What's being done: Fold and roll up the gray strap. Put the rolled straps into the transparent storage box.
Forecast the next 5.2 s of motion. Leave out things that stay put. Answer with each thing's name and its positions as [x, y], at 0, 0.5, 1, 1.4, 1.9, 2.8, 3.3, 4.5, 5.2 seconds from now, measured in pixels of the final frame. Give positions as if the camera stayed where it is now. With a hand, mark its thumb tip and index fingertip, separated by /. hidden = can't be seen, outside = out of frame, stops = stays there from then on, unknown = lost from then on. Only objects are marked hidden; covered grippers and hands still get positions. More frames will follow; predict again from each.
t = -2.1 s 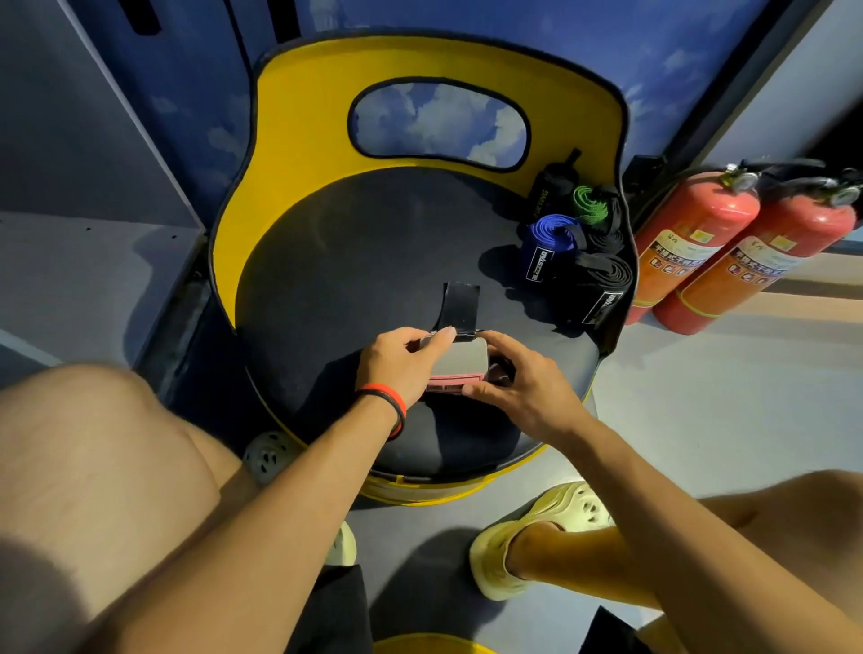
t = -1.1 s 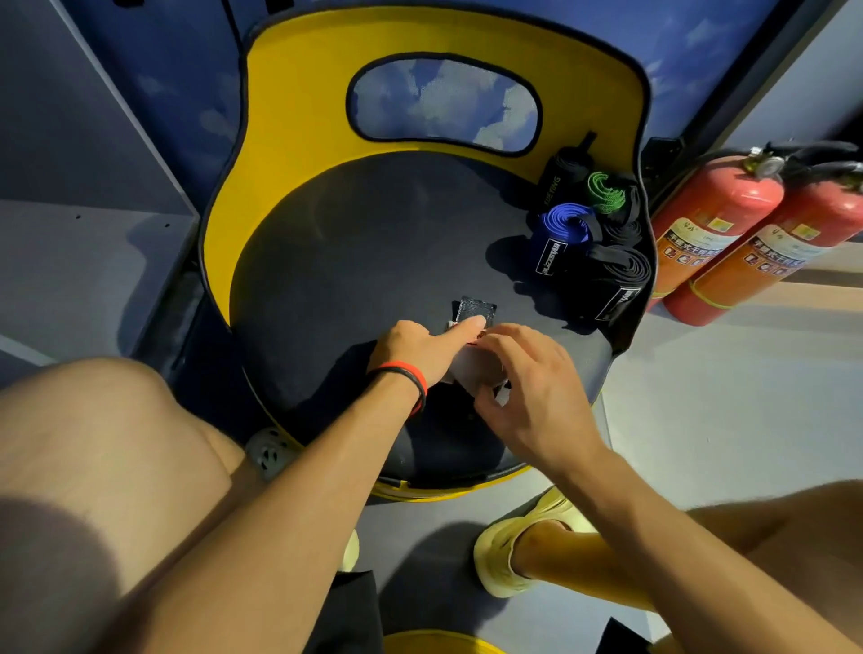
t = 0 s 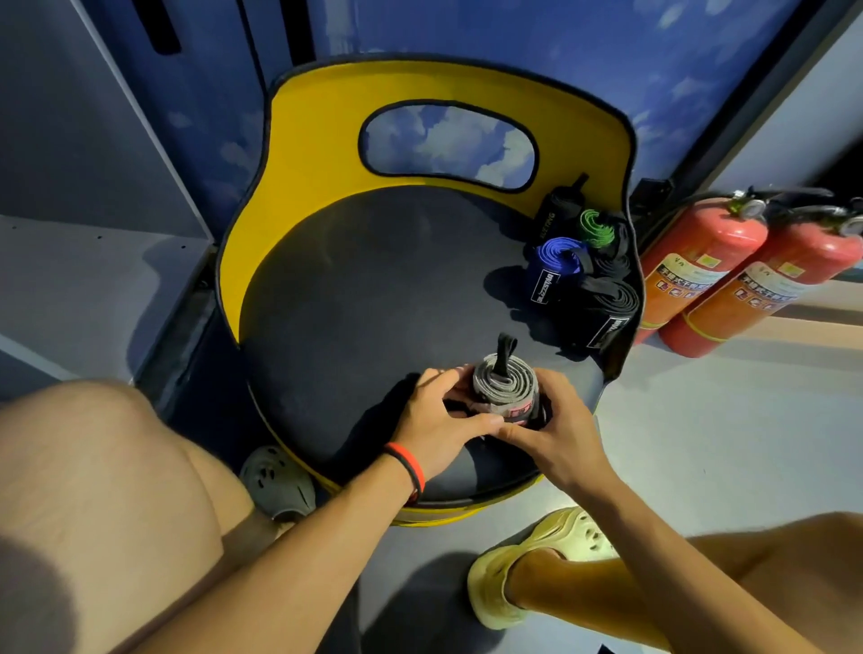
gray strap: [506, 388] [498, 392] [494, 390] [494, 389] [521, 315] [562, 282] hidden hidden hidden
left hand: [501, 421]/[484, 374] [503, 428]/[490, 368] [505, 422]/[489, 365] [498, 418]/[490, 374] [526, 346]/[508, 298] [468, 295]/[466, 283] [57, 76]/[64, 79] unknown
right hand: [488, 424]/[509, 373] [486, 430]/[497, 369] [480, 422]/[492, 369] [479, 423]/[494, 367] [531, 350]/[546, 304] [522, 304]/[518, 286] [129, 67]/[149, 29] unknown

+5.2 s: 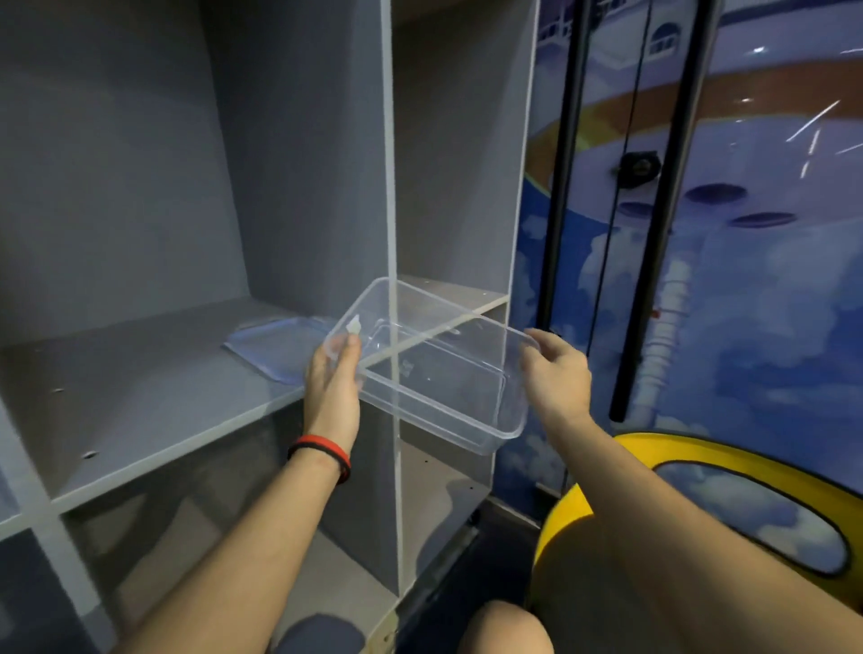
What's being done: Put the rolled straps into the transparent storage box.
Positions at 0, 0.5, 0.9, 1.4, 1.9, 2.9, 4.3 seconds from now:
transparent storage box: [429, 364] [647, 521] outside outside outside outside outside
left hand: [353, 332]/[354, 330] [542, 449]/[559, 457] [634, 545]/[646, 574] [665, 627]/[669, 643] [656, 619]/[660, 641] [672, 615]/[668, 642] outside/[719, 620]
right hand: [526, 345]/[521, 333] [760, 509]/[745, 513] outside outside outside outside/[760, 651] outside/[712, 647]

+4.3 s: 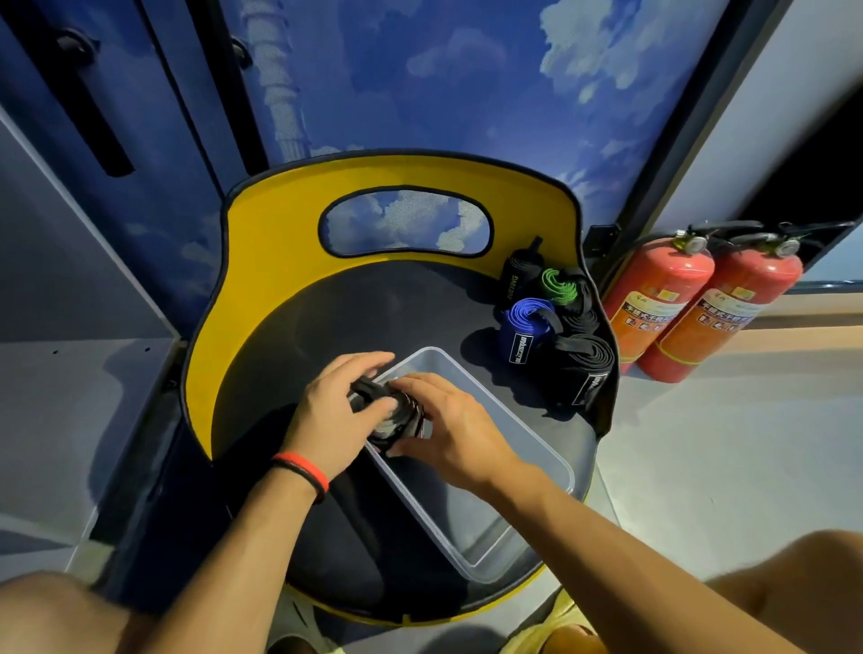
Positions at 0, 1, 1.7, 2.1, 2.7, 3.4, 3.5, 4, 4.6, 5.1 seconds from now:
gray strap: [392, 413] [412, 391] [404, 402] [398, 408] [396, 408] [400, 402] [404, 401] [424, 386] [414, 393] [403, 401]
rolled blue strap: [527, 330] [513, 326] [456, 424] [436, 452] [419, 457] [442, 461] stops
small rolled black strap: [580, 318] [580, 318] [580, 318] [580, 318] [580, 318] hidden hidden hidden [481, 328] [458, 391]
left hand: [393, 405]/[389, 354] [396, 388]/[404, 363] [395, 392]/[405, 364] [393, 394]/[406, 370] [394, 393]/[406, 377] [418, 433]/[406, 378] [419, 434]/[408, 379] [436, 431]/[425, 376] stops
right hand: [390, 447]/[389, 384] [517, 351]/[515, 299] [457, 461]/[442, 378] [432, 489]/[422, 411] [410, 497]/[416, 418] [520, 350]/[550, 326] [532, 346]/[572, 318] [534, 345]/[551, 313] [488, 355]/[498, 324] [471, 417]/[458, 381]

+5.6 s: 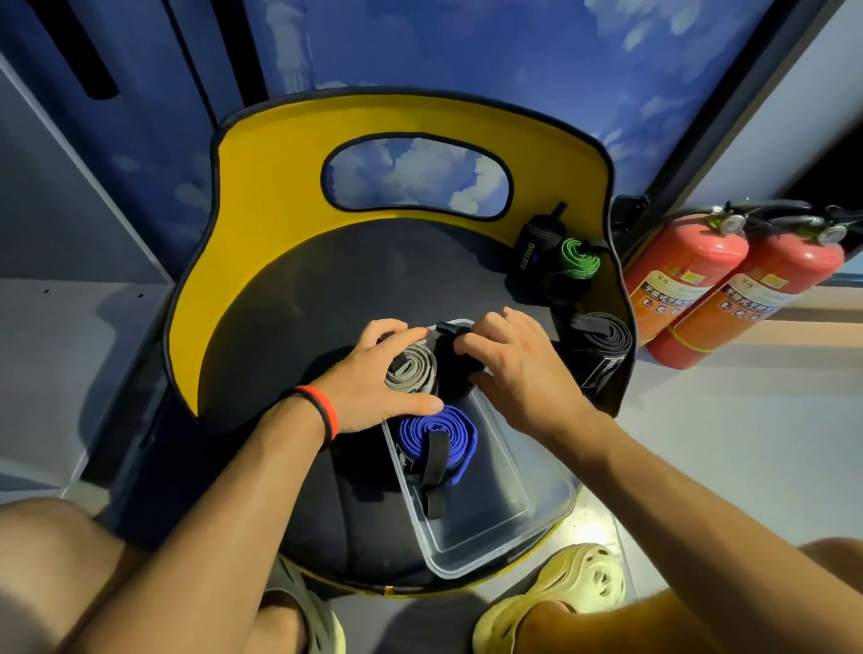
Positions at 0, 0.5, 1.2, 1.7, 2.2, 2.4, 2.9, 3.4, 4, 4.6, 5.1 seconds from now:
gray strap: [411, 369] [435, 385] [424, 375] stops
small rolled black strap: [454, 359] [474, 359] [467, 354] stops
rolled green strap: [576, 264] [576, 264] [567, 255] [531, 270] [520, 365] [518, 393] [483, 408] [469, 396] [464, 366] stops
rolled black strap with white label: [597, 345] [597, 345] [597, 345] [597, 345] [597, 345] [597, 345] [597, 345] [597, 345] [581, 348] [557, 359] [501, 442]
left hand: [437, 398]/[429, 331] [427, 352]/[454, 337] [427, 354]/[449, 341] [429, 362]/[448, 348] [497, 464]/[461, 409] [473, 480]/[447, 408] [464, 482]/[435, 399] [455, 455]/[436, 387] [447, 436]/[423, 371] [451, 429]/[424, 365] [444, 426]/[422, 364]
right hand: [478, 372]/[463, 349] [501, 353]/[490, 349] [561, 297]/[572, 264] [516, 300]/[539, 251] [525, 394]/[509, 317] [520, 424]/[502, 345] [485, 453]/[463, 366] [467, 443]/[467, 375] [581, 388]/[582, 340] [531, 376]/[570, 308] [482, 455]/[496, 386]

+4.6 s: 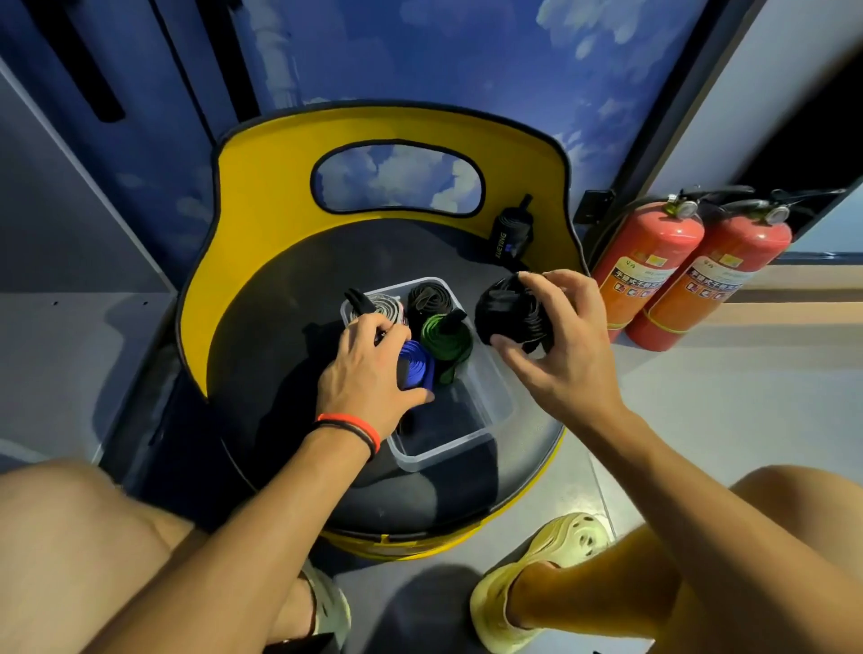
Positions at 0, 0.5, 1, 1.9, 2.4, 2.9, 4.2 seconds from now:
rolled black strap with white label: [512, 316] [463, 386] [458, 394] [449, 353] stops
rolled black strap with yellow lettering: [511, 232] [511, 232] [511, 232] [511, 232] [492, 242] [486, 255] [419, 418]
transparent storage box: [429, 373] [429, 373] [429, 373] [429, 373] [429, 373] [429, 373] [395, 380]
left hand: [432, 393]/[406, 338] [427, 391]/[404, 337] [421, 391]/[407, 337] [457, 363]/[434, 289] [459, 357]/[434, 292] [461, 349]/[420, 295] [437, 349]/[368, 304]
right hand: [497, 337]/[526, 277] [456, 405]/[468, 349] [446, 413]/[464, 372] [496, 279]/[516, 238] [488, 263]/[503, 239] [493, 252]/[524, 250] [406, 441]/[423, 406]

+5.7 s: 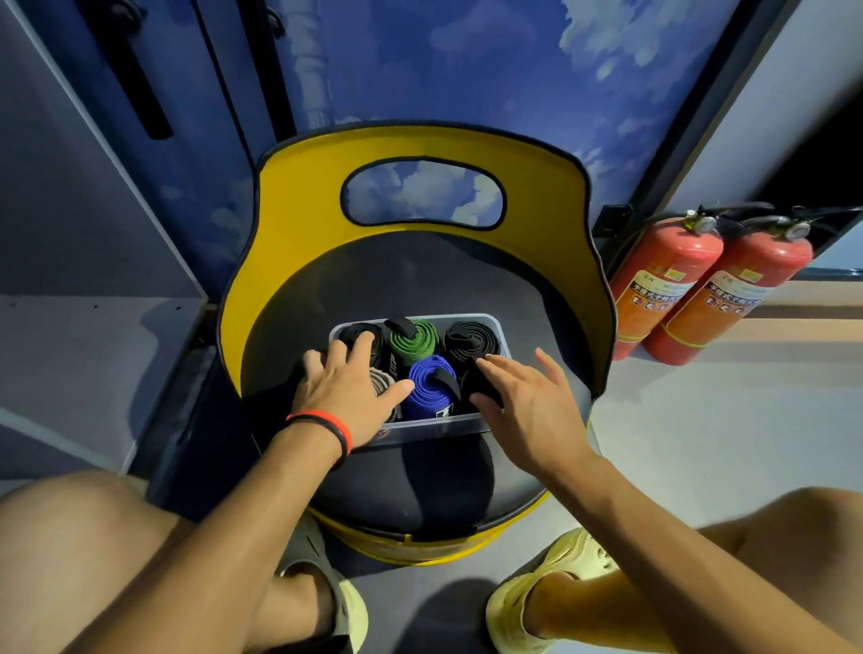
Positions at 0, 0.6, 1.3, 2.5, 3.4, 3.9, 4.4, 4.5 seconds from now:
transparent box lid with blue rim: hidden hidden hidden hidden hidden hidden [340, 227] [376, 266]
left hand: [408, 376]/[365, 330] [388, 343]/[370, 306] [329, 302]/[338, 314] [130, 271]/[132, 277] unknown
right hand: [477, 396]/[484, 364] [436, 361]/[446, 317] [398, 359]/[407, 316] [144, 271]/[159, 210] unknown

